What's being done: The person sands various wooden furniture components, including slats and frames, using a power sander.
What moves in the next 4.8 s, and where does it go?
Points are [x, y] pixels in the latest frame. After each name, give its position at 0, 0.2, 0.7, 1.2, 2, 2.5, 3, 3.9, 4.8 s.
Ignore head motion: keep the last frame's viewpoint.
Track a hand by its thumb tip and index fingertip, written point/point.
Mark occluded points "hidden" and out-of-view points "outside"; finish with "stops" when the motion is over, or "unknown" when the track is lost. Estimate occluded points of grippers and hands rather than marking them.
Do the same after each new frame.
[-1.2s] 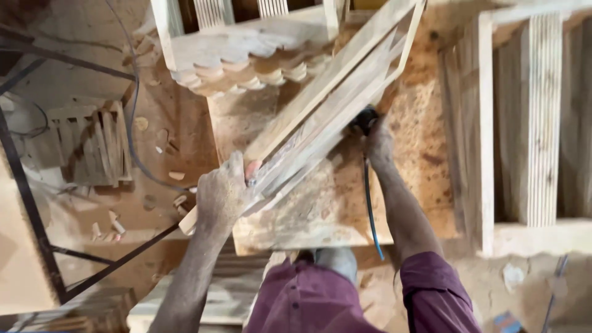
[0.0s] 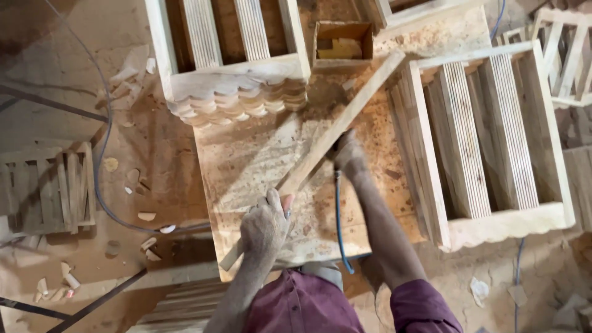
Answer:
slatted wooden frame: [316, 157] [318, 157] [327, 155] [328, 169] [312, 163] [314, 174] [305, 192] [329, 175] [357, 187]
black and yellow power sander with blue hose: [340, 143] [356, 123] [325, 175] [306, 212] [356, 148] [369, 114] [311, 203] [379, 130] [397, 198]
left hand: [292, 196]/[272, 202] [295, 196]/[276, 202] [307, 188]/[285, 194] [302, 186]/[282, 188] [275, 204]/[254, 205] [285, 214]/[269, 214] [289, 211]/[284, 188] [287, 218]/[277, 194] [330, 191]/[314, 174]
right hand: [329, 142]/[344, 129] [342, 129]/[348, 121] [314, 173]/[326, 155] [287, 217]/[297, 202] [354, 153]/[375, 141] [360, 113]/[370, 97] [306, 207]/[325, 186] [373, 142]/[400, 130] [385, 203]/[420, 195]

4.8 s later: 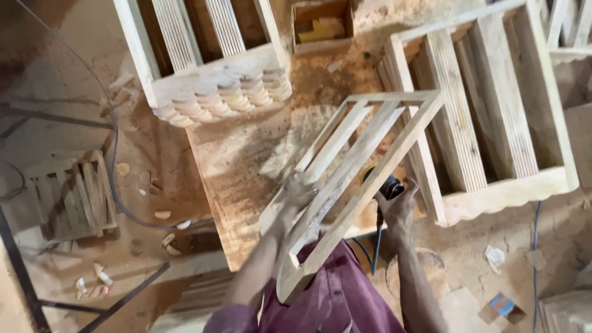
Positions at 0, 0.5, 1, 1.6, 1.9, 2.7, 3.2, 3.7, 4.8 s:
slatted wooden frame: [347, 176] [367, 122] [314, 184] [284, 174] [277, 169] [255, 161] [251, 159] [254, 158] [263, 158]
black and yellow power sander with blue hose: [385, 185] [394, 180] [574, 140] [434, 54] [426, 46] [374, 36] [342, 53] [366, 59] [242, 144]
left hand: [321, 184]/[303, 168] [392, 130]/[370, 116] [233, 232]/[222, 191] [249, 218]/[230, 198] [244, 212]/[225, 193] [232, 206]/[213, 188] [236, 203]/[216, 186] [237, 203]/[216, 185] [243, 200]/[222, 182]
right hand: [373, 191]/[408, 179] [385, 193]/[413, 182] [578, 144]/outside [422, 35]/outside [417, 32]/outside [362, 23]/outside [328, 35]/[335, 14] [349, 41]/[365, 14] [234, 173]/[235, 126]

